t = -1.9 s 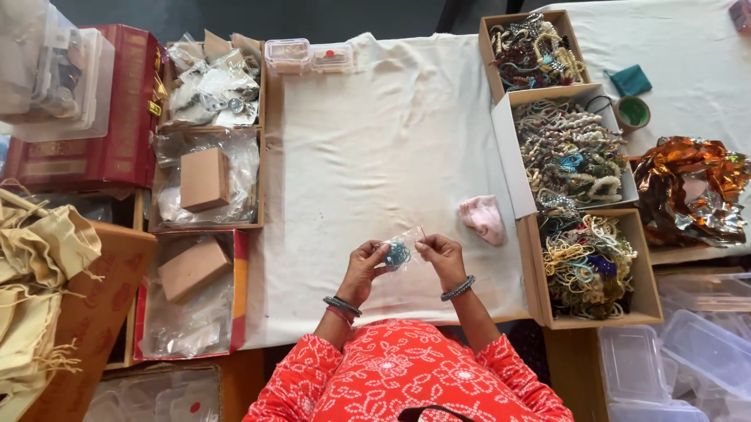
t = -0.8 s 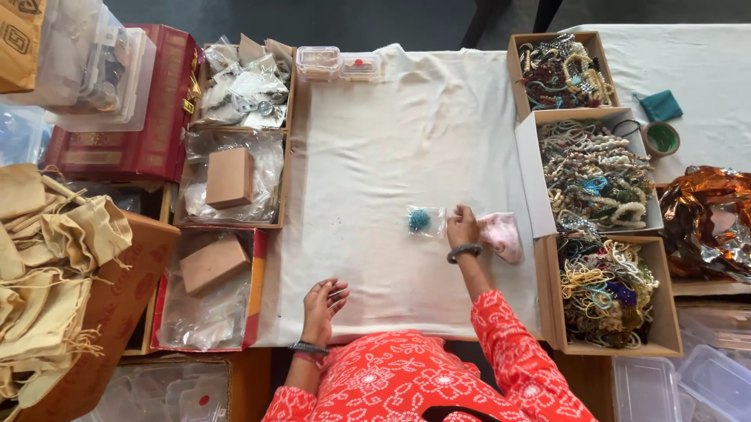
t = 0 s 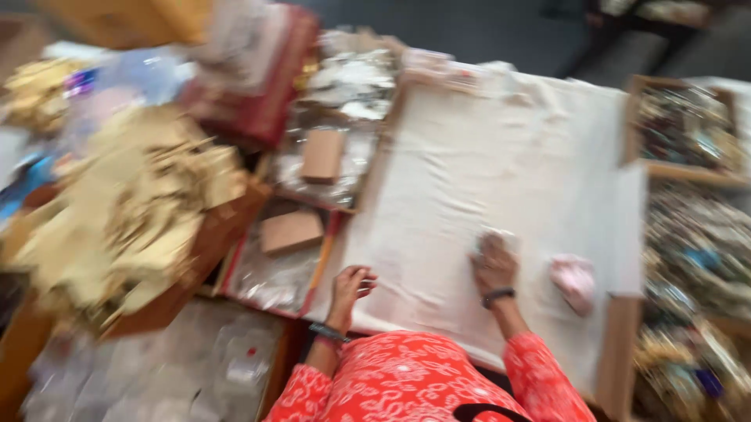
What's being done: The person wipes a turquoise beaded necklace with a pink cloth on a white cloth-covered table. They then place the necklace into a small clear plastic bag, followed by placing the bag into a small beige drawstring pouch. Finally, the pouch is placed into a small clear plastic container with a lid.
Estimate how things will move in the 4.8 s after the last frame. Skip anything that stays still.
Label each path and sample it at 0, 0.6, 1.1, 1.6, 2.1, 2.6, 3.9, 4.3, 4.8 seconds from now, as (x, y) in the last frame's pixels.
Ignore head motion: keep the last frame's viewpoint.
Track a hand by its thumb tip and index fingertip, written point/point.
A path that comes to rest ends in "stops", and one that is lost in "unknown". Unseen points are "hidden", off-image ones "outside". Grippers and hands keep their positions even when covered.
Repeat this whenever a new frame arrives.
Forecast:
small beige drawstring pouch: hidden hidden hidden (90, 220) (399, 229) (432, 248) (436, 263) (431, 261) (431, 259)
left hand: (360, 270)/(366, 269) (164, 242)/(172, 240) (117, 210)/(110, 210) (98, 210)/(95, 216) (396, 245)/(391, 246) (417, 255)/(417, 242) (433, 275)/(442, 236) (437, 272)/(434, 243) (439, 271)/(432, 241)
right hand: (472, 255)/(488, 233) (488, 272)/(498, 262) (489, 275)/(497, 264) (489, 275)/(497, 264) (432, 258)/(439, 241) (446, 259)/(454, 251) (430, 280)/(431, 274) (497, 262)/(506, 255) (515, 249)/(518, 249)

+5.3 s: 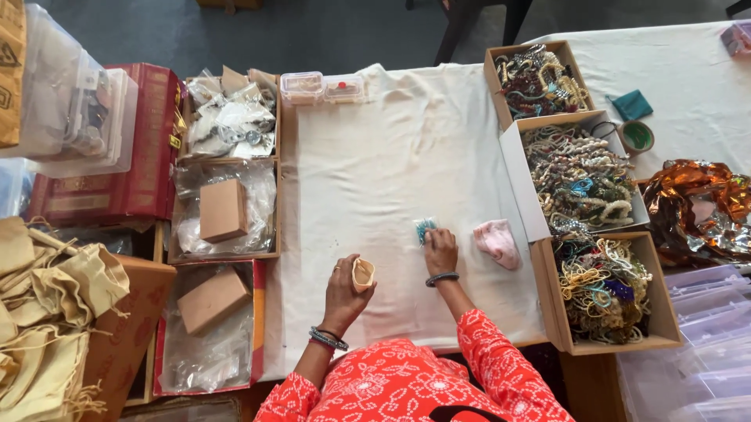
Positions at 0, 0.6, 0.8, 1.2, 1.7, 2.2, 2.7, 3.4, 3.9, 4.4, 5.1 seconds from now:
small clear bag with turquoise necklace: (426, 231) (416, 239) (411, 246) (396, 267) (383, 286) (387, 280) (394, 273) (382, 275) hidden hidden hidden
small beige drawstring pouch: (363, 273) (366, 275) (366, 275) (369, 273) (375, 285) (376, 283) (375, 270) (368, 266) (372, 267) (381, 266) (375, 281)
left hand: (374, 284)/(358, 257) (376, 285)/(358, 251) (377, 285)/(356, 249) (379, 285)/(359, 246) (380, 291)/(373, 251) (380, 291)/(377, 252) (384, 282)/(365, 266) (375, 276)/(373, 274) (376, 277)/(375, 274) (370, 265)/(371, 266) (369, 268)/(372, 266)
right hand: (425, 237)/(427, 231) (418, 241)/(427, 234) (412, 246)/(418, 237) (401, 266)/(403, 251) (392, 282)/(387, 273) (379, 282)/(381, 273) (382, 274)/(390, 269) (384, 274)/(387, 271) (384, 275)/(382, 271) (387, 275)/(391, 262) (399, 279)/(397, 270)

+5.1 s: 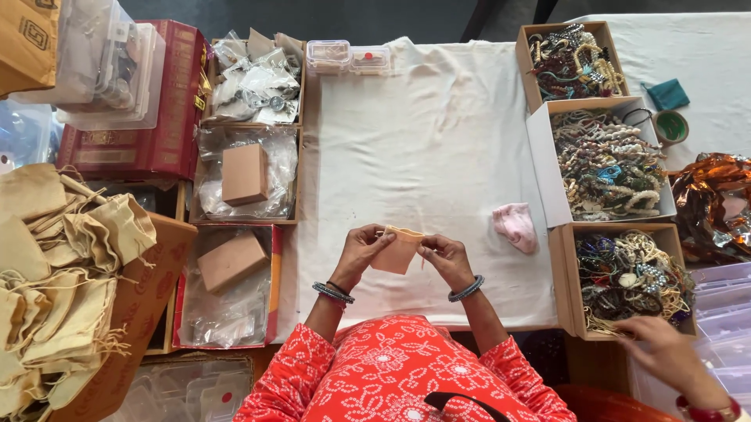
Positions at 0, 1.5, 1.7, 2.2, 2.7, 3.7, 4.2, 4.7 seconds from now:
small beige drawstring pouch: (397, 250) (438, 198) (438, 194) (446, 199) (457, 206) stops
small clear lidded container with red dot: (224, 402) (224, 402) (224, 402) (227, 402) (350, 250) (414, 223) (407, 220) (406, 221)
pink cloth: (515, 226) (515, 226) (515, 226) (515, 226) (515, 226) (432, 214) (428, 209) (421, 215)
left hand: (392, 235)/(395, 234) outside (200, 400)/(196, 409) (236, 393)/(219, 392) (337, 254)/(337, 245) (401, 243)/(389, 199) stops
right hand: (420, 249)/(418, 241) (454, 200)/(459, 205) (455, 197)/(460, 202) (462, 202)/(466, 208) (483, 224)/(487, 215) (436, 229)/(429, 212) (425, 224)/(422, 209) (420, 229)/(412, 213)

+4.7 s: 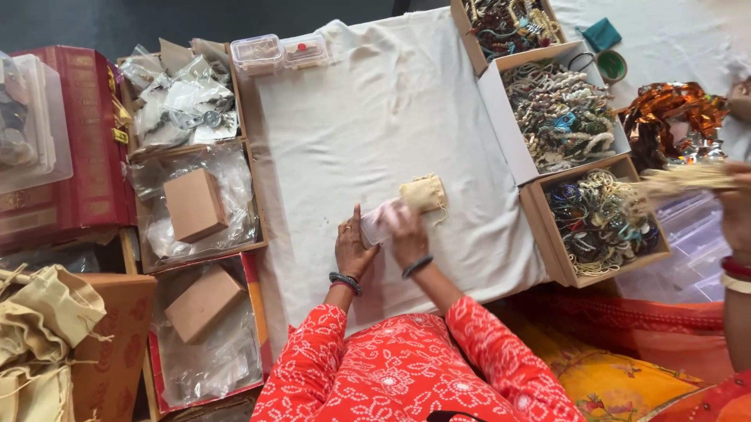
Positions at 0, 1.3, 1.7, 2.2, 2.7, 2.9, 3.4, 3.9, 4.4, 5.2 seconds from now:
small clear lidded container with red dot: (379, 223) (400, 240) (416, 222) (397, 214) (384, 222) (382, 229) (371, 212) (380, 207) (381, 197) (376, 208)
pink cloth: (393, 215) (464, 224) (413, 224) (386, 241) (400, 218) (404, 218) (401, 216) stops
left hand: (378, 243)/(356, 202) (377, 221)/(378, 228) (392, 219)/(396, 208) (371, 206)/(374, 197) (375, 220)/(369, 205) (378, 230)/(377, 213) (382, 230)/(358, 204) (369, 211)/(381, 207) (378, 206)/(380, 204) (360, 204)/(374, 196)
right hand: (394, 226)/(383, 212) (458, 239)/(458, 223) (406, 239)/(398, 220) (393, 248)/(380, 232) (401, 233)/(391, 217) (400, 232)/(393, 216) (381, 245)/(373, 232) (378, 239)/(374, 228) (395, 229)/(386, 212) (401, 218)/(396, 202)

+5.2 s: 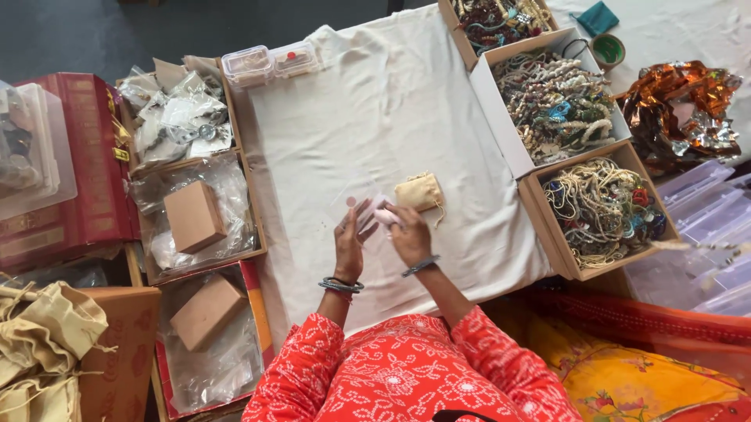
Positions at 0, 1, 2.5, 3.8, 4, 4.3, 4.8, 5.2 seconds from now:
small clear lidded container with red dot: (368, 212) (358, 200) (342, 211) (384, 234) (352, 216) (371, 214) (362, 212) (374, 222)
pink cloth: (387, 218) (365, 257) (374, 267) (424, 229) (424, 237) (384, 228) (413, 216) (416, 211)
left hand: (351, 210)/(366, 200) (349, 204)/(356, 193) (320, 210)/(339, 198) (355, 207)/(374, 208) (333, 214)/(352, 208) (360, 221)/(377, 217) (358, 223)/(374, 216) (359, 218)/(362, 212)
right hand: (395, 220)/(389, 205) (364, 248)/(352, 238) (391, 268)/(377, 253) (433, 223)/(422, 209) (434, 233)/(422, 221) (385, 243)/(381, 228) (407, 230)/(402, 217) (419, 217)/(413, 200)

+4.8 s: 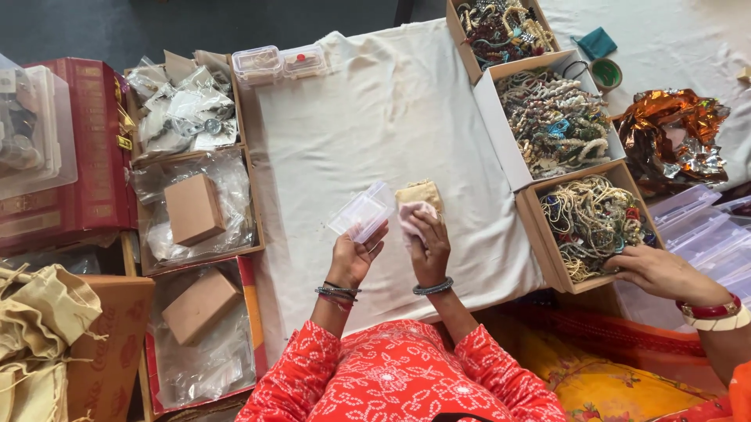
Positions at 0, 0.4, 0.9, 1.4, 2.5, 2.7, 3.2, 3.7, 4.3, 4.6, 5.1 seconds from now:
small clear lidded container with red dot: (363, 213) (373, 223) (369, 224) (371, 220) (367, 228) (373, 225) (373, 229) (372, 234) (377, 237) (371, 227) (365, 225)
pink cloth: (414, 219) (416, 214) (425, 221) (363, 227) (380, 202) (366, 234) (397, 216) (399, 242) (409, 228) (410, 230) (401, 243)
left hand: (357, 224)/(374, 218) (359, 218)/(362, 213) (378, 253)/(343, 208) (363, 246)/(342, 215) (372, 249)/(342, 221) (366, 250)/(345, 223) (372, 250)/(348, 221) (368, 240)/(349, 211) (369, 245)/(366, 219) (354, 231)/(353, 211) (353, 231)/(349, 221)
right hand: (407, 233)/(403, 219) (419, 221)/(413, 204) (431, 224)/(428, 208) (363, 239)/(355, 229) (374, 217)/(367, 207) (372, 240)/(360, 232) (390, 219)/(395, 204) (399, 240)/(403, 231) (413, 229)/(404, 219) (411, 225)/(397, 208) (404, 242)/(399, 223)

